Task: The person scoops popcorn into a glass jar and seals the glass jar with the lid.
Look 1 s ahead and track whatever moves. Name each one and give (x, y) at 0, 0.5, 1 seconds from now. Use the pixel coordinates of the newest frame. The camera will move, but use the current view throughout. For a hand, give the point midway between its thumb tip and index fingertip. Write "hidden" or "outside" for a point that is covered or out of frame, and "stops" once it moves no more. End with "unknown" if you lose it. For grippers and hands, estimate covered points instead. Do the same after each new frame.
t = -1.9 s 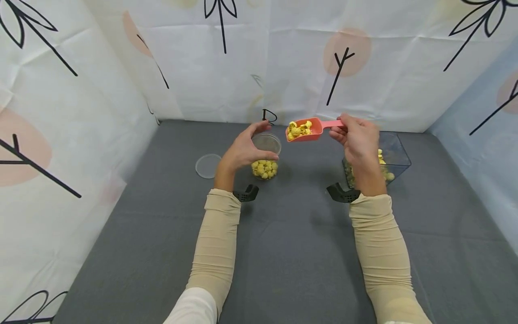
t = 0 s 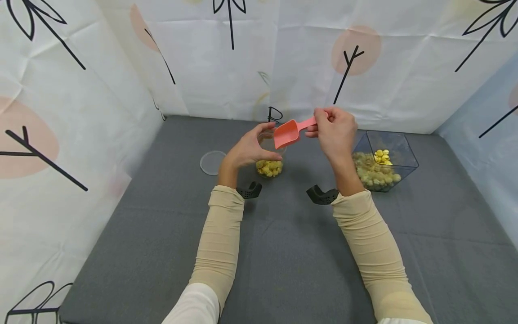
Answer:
pink plastic scoop: (291, 132) (291, 130) (309, 121)
right hand: (313, 109) (316, 110) (337, 108)

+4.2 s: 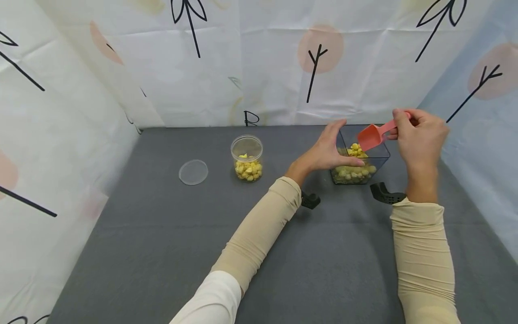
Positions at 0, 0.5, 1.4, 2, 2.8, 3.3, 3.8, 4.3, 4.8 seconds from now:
pink plastic scoop: (376, 135) (373, 140) (371, 146) (368, 150) (364, 156) (364, 156) (363, 155) (365, 151) (365, 149)
right hand: (396, 110) (387, 116) (377, 126) (381, 128) (378, 135) (378, 135) (377, 136) (387, 131) (389, 130)

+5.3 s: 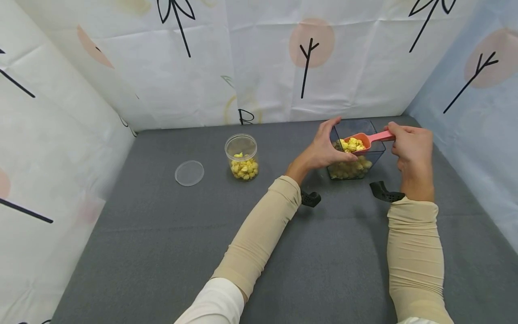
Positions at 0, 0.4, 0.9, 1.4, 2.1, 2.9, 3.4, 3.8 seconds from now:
pink plastic scoop: (363, 141) (366, 140) (373, 137) (377, 136) (376, 134) (371, 128) (365, 126) (360, 123)
left hand: (349, 137) (349, 137) (350, 137) (350, 137) (349, 136) (344, 134) (326, 124) (312, 118)
right hand: (388, 123) (394, 123) (404, 122) (411, 121) (411, 120) (405, 116) (400, 114) (393, 111)

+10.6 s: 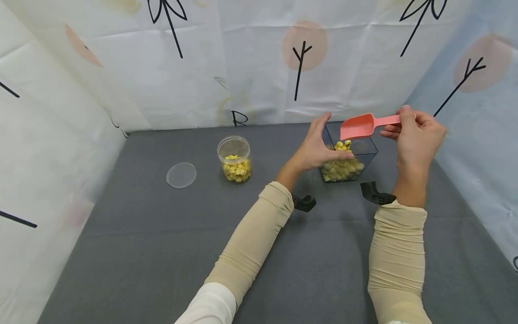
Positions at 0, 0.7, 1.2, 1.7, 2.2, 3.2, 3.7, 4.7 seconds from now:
pink plastic scoop: (364, 126) (361, 131) (355, 133) (348, 143) (349, 143) (346, 148) stops
right hand: (399, 108) (377, 112) (357, 119) (356, 128) (361, 126) (360, 130) (365, 130) (366, 127)

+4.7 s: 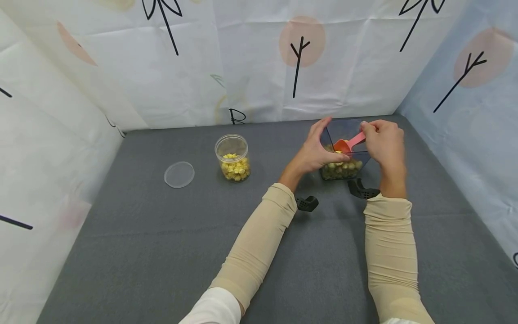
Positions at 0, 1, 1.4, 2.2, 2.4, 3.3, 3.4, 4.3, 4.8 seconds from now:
pink plastic scoop: (346, 146) (350, 143) (354, 142) (363, 138) (364, 138) (366, 130) (366, 129) (353, 128) (346, 126)
right hand: (365, 124) (374, 123) (384, 121) (396, 122) (397, 122) (401, 116) (401, 115) (388, 113) (378, 112)

